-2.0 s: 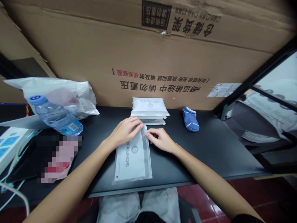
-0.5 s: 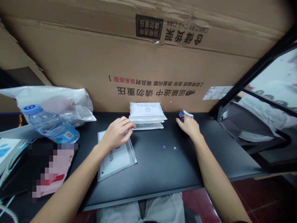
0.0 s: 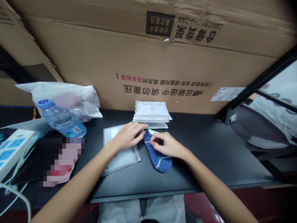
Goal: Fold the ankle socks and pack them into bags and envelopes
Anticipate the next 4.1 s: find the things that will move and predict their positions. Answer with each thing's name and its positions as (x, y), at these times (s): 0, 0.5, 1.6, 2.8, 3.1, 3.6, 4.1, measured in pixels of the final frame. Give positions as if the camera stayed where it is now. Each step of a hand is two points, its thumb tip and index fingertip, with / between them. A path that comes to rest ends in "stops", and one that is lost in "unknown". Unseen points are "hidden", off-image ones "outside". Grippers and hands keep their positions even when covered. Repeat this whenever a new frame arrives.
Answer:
left hand: (143, 133)/(148, 129) (147, 134)/(149, 132) (144, 131)/(143, 131) (144, 129)/(143, 132) (144, 134)/(143, 135) (144, 134)/(144, 134) (148, 131)/(147, 135)
right hand: (155, 146)/(152, 147) (154, 135)/(150, 130) (154, 139)/(149, 140) (156, 141)/(148, 140) (154, 142)/(149, 143) (156, 143)/(149, 144) (156, 142)/(149, 137)

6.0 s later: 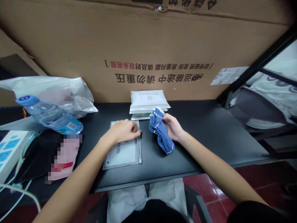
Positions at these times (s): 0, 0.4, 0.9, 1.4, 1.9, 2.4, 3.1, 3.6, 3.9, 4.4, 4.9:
frosted zip bag with logo: (123, 144) (127, 144) (128, 143) (133, 143) (136, 143) (134, 140) (132, 133) (131, 131) (139, 134) (140, 139) (133, 141)
stack of blue ankle socks: (161, 131) (157, 141) (158, 135) (155, 142) (158, 143) (156, 146) (152, 135) (150, 132) (147, 131) hidden hidden
left hand: (140, 131)/(131, 135) (142, 136)/(141, 139) (142, 133)/(139, 136) (142, 133)/(137, 134) (144, 131)/(138, 136) (149, 132)/(142, 137) (146, 129)/(143, 127) (146, 144)/(140, 148) (156, 148)/(152, 154) (159, 147)/(155, 152) (153, 159)/(146, 156)
right hand: (160, 117)/(156, 120) (151, 131)/(148, 127) (154, 117)/(153, 119) (148, 126)/(150, 126) (146, 130)/(150, 129) (142, 133)/(144, 131) (150, 132)/(149, 126) (150, 134)/(143, 122) (146, 127)/(144, 115) (145, 133)/(144, 127) (149, 132)/(147, 131)

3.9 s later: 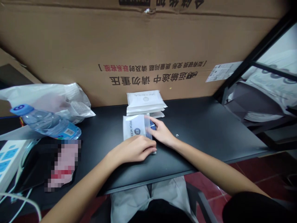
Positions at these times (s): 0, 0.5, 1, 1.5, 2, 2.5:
frosted zip bag with logo: (137, 136) (138, 141) (131, 143) (126, 142) (125, 146) (123, 148)
left hand: (155, 149)/(151, 155) (157, 148)/(154, 152) (152, 159)/(145, 157) (144, 142)/(138, 148) (146, 151)/(142, 154) (125, 150)/(118, 147)
right hand: (144, 128)/(142, 116) (143, 134)/(142, 128) (148, 133)/(145, 132) (149, 145)/(146, 142) (146, 144)/(146, 145) (151, 130)/(149, 132)

